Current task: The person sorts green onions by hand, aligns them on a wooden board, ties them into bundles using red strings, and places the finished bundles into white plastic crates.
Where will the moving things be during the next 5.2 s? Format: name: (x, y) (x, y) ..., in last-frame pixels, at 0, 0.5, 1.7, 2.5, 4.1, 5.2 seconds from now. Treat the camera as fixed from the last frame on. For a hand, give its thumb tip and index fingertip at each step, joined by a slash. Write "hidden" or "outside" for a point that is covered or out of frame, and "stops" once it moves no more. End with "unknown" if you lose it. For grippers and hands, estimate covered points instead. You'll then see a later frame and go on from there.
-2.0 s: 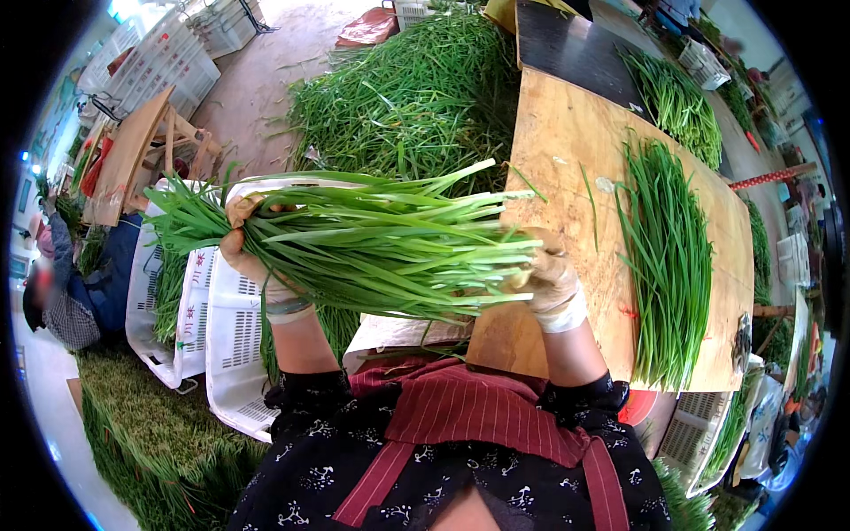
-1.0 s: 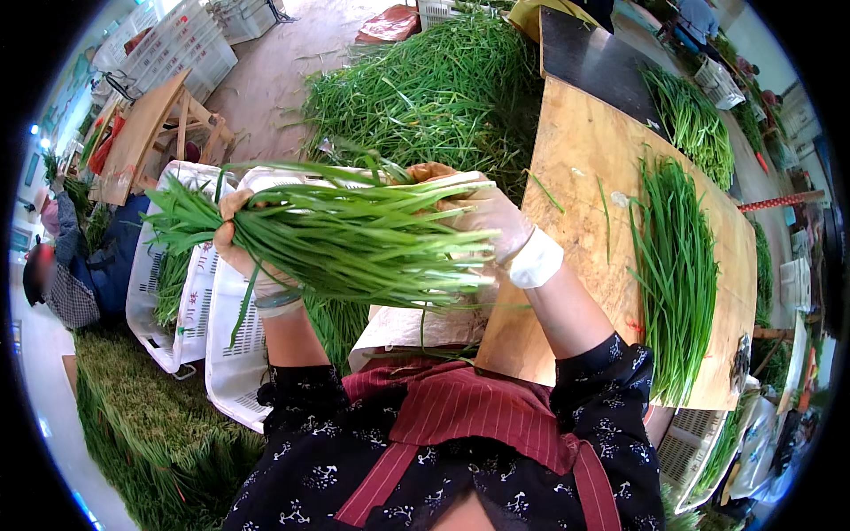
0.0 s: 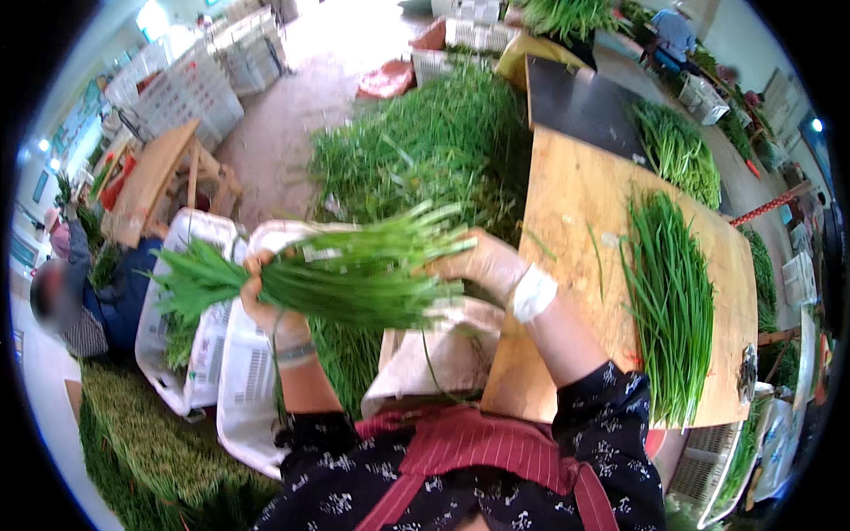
handful of green onions: (332, 272) (318, 253) (336, 262) (331, 250) (371, 212) (349, 239)
left hand: (254, 280)/(254, 269) (240, 274)/(241, 258) (251, 272)/(257, 251) (256, 272)/(263, 256) (298, 251)/(314, 238) (286, 278)/(296, 263)
right hand: (428, 272)/(416, 260) (574, 198)/(551, 187) (462, 220)/(450, 226) (537, 283)/(519, 298) (353, 265)/(355, 263) (432, 186)/(424, 194)

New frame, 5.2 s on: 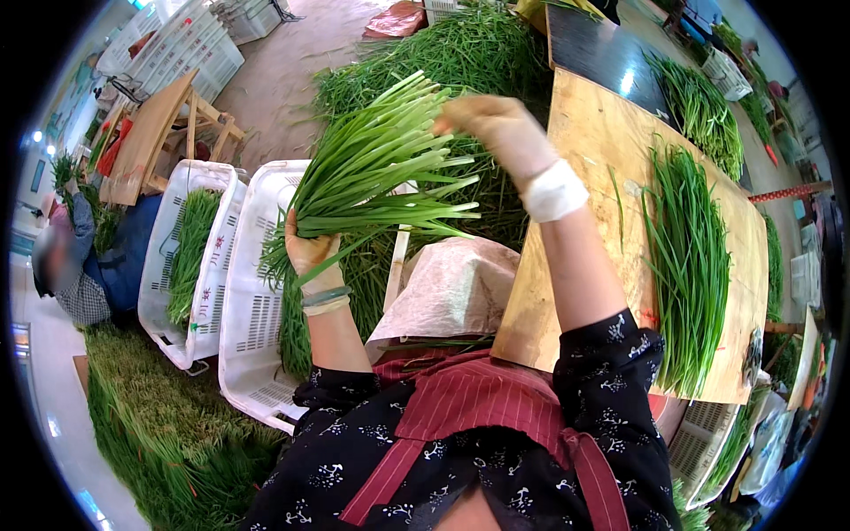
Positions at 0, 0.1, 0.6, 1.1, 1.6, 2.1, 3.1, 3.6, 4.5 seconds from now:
handful of green onions: (361, 170) (359, 166) (358, 175) (338, 183) (352, 180) (360, 165) (339, 197) (339, 203) (344, 238)
left hand: (291, 212)/(303, 196) (288, 212)/(301, 195) (282, 210)/(295, 186) (284, 217)/(301, 196) (288, 215)/(296, 191) (293, 208)/(302, 187) (255, 232)/(258, 222) (252, 230)/(253, 228) (247, 237)/(256, 241)
right hand: (461, 105)/(450, 115) (576, 69)/(550, 88) (414, 223)/(405, 225) (535, 118)/(531, 97) (421, 157)/(409, 160) (393, 176)/(418, 171) (481, 162)/(472, 167) (516, 122)/(494, 127) (451, 240)/(445, 237)

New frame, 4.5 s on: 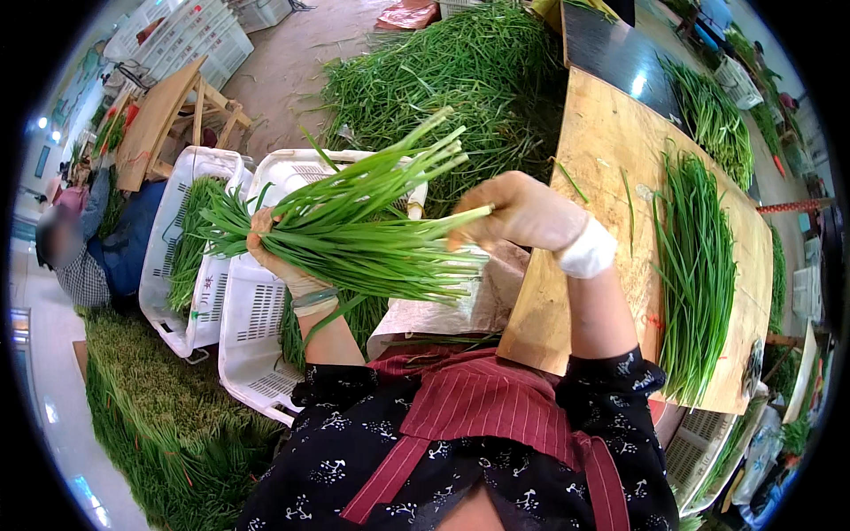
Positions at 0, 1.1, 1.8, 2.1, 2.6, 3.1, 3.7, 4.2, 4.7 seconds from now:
handful of green onions: (348, 232) (344, 249) (333, 164) (349, 144) (380, 149) (392, 148) (364, 148) (347, 145) (510, 219)
left hand: (250, 230)/(259, 234) (232, 240)/(233, 249) (250, 196)/(252, 179) (269, 174)/(273, 155) (295, 161)/(299, 144) (299, 162)/(304, 145) (279, 173)/(287, 154) (254, 161)/(265, 137) (451, 179)/(457, 177)
right hand: (456, 237)/(450, 234) (417, 245)/(411, 245) (566, 164)/(599, 154) (499, 158)/(489, 159) (535, 172)/(522, 186) (521, 158)/(505, 150) (607, 141)/(594, 139) (605, 183)/(604, 176) (667, 237)/(677, 209)

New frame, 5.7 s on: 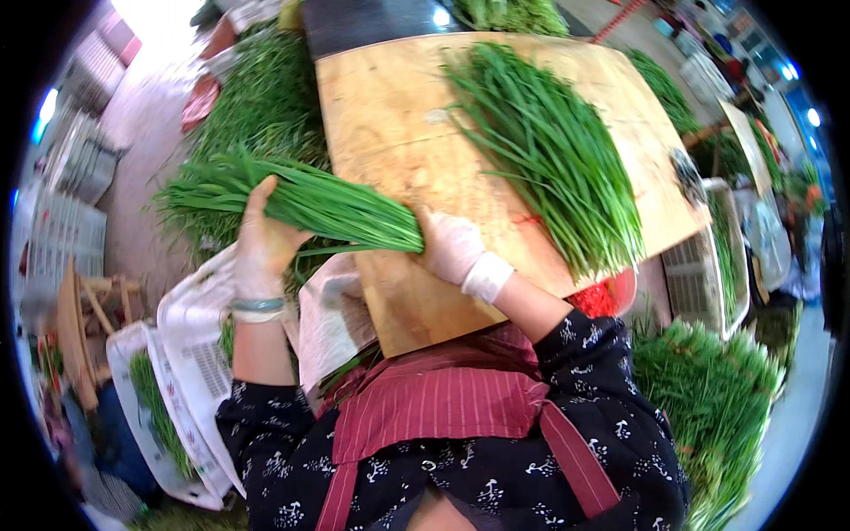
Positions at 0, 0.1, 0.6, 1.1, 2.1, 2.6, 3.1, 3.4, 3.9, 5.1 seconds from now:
handful of green onions: (312, 203) (329, 185) (408, 176) (368, 226) (524, 112) (560, 174) hidden hidden hidden hidden
large bundle of green onions: (555, 153) (555, 153) (555, 153) (555, 153) (555, 153) (561, 168) (555, 178) (562, 175) (556, 173) (568, 170)
red string: (527, 220) (527, 220) (527, 220) (527, 220) (527, 220) (527, 220) hidden hidden hidden (653, 200)
left hand: (269, 180)/(294, 171) (258, 166)/(287, 162) (237, 280)/(230, 267) (379, 225)/(405, 201) (564, 128)/(555, 115) (595, 78)/(523, 59) (628, 201)/(629, 183) (626, 201)/(628, 187) (623, 178)/(615, 141) (549, 251)/(544, 230)
right hand: (416, 245)/(415, 211) (417, 249)/(410, 221) (448, 229)/(403, 221) (439, 317)/(399, 314) (554, 209)/(584, 144) (611, 219)/(631, 191) (656, 199)/(647, 197) (645, 192)/(634, 201) (636, 191)/(630, 192) (537, 200)/(538, 198)

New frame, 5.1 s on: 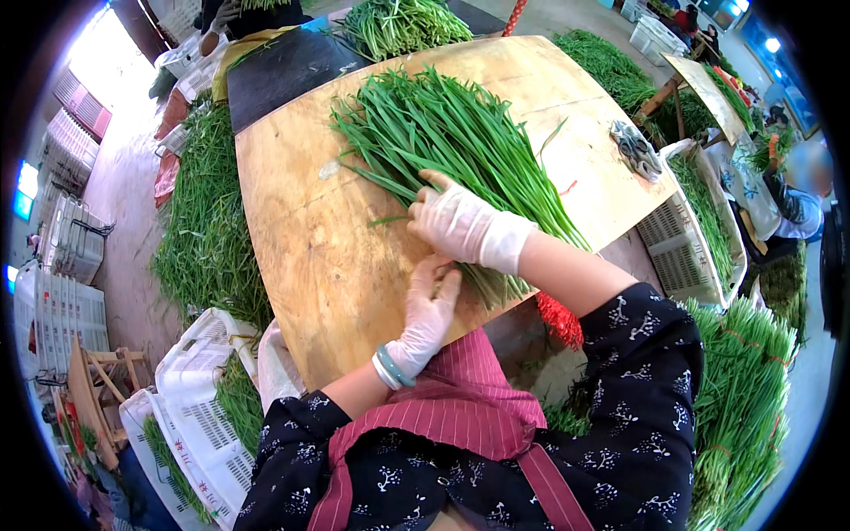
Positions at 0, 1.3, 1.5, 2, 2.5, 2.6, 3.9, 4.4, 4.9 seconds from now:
large bundle of green onions: (458, 170) (458, 170) (458, 170) (458, 170) (459, 191) (444, 193) (394, 204) stops
red string: (568, 189) (418, 227) (418, 225) (416, 226) (410, 200) (386, 195) (350, 233) stops
left hand: (455, 277)/(448, 256) (421, 224)/(421, 225) (419, 224)/(420, 226) (416, 227)/(417, 227) (416, 206)/(416, 208) (391, 203)/(391, 203) (349, 237)/(351, 236) (355, 229)/(356, 226) (348, 235)/(351, 238)
right hand: (430, 227)/(432, 224) (570, 203)/(566, 195) (567, 173)/(563, 173) (554, 186)/(547, 187) (515, 200)/(518, 197) (496, 199)/(500, 192) (361, 237)/(353, 230) (375, 241)/(364, 236) (372, 237)/(368, 238)

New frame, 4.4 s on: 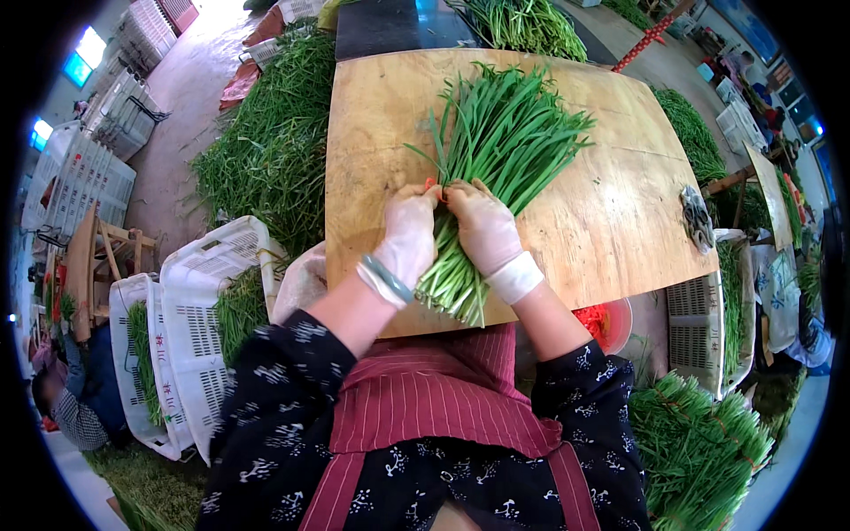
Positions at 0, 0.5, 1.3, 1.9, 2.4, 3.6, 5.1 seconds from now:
large bundle of green onions: (481, 179) (478, 180) (483, 181) (482, 179) (481, 184) (378, 213) (370, 252)
red string: (436, 189) (433, 190) (444, 192) (452, 198) (480, 211) (445, 204) (433, 280)
left hand: (436, 187)/(438, 186) (430, 190)/(430, 194) (437, 200)/(435, 194) (442, 195)/(442, 192) (474, 215)/(474, 206) (432, 254)/(419, 172) (432, 293)/(437, 220)
right hand: (457, 204)/(448, 195) (455, 199)/(451, 198) (457, 198)/(448, 190) (464, 200)/(463, 185) (472, 217)/(484, 207) (439, 176)/(447, 174) (445, 257)/(469, 201)

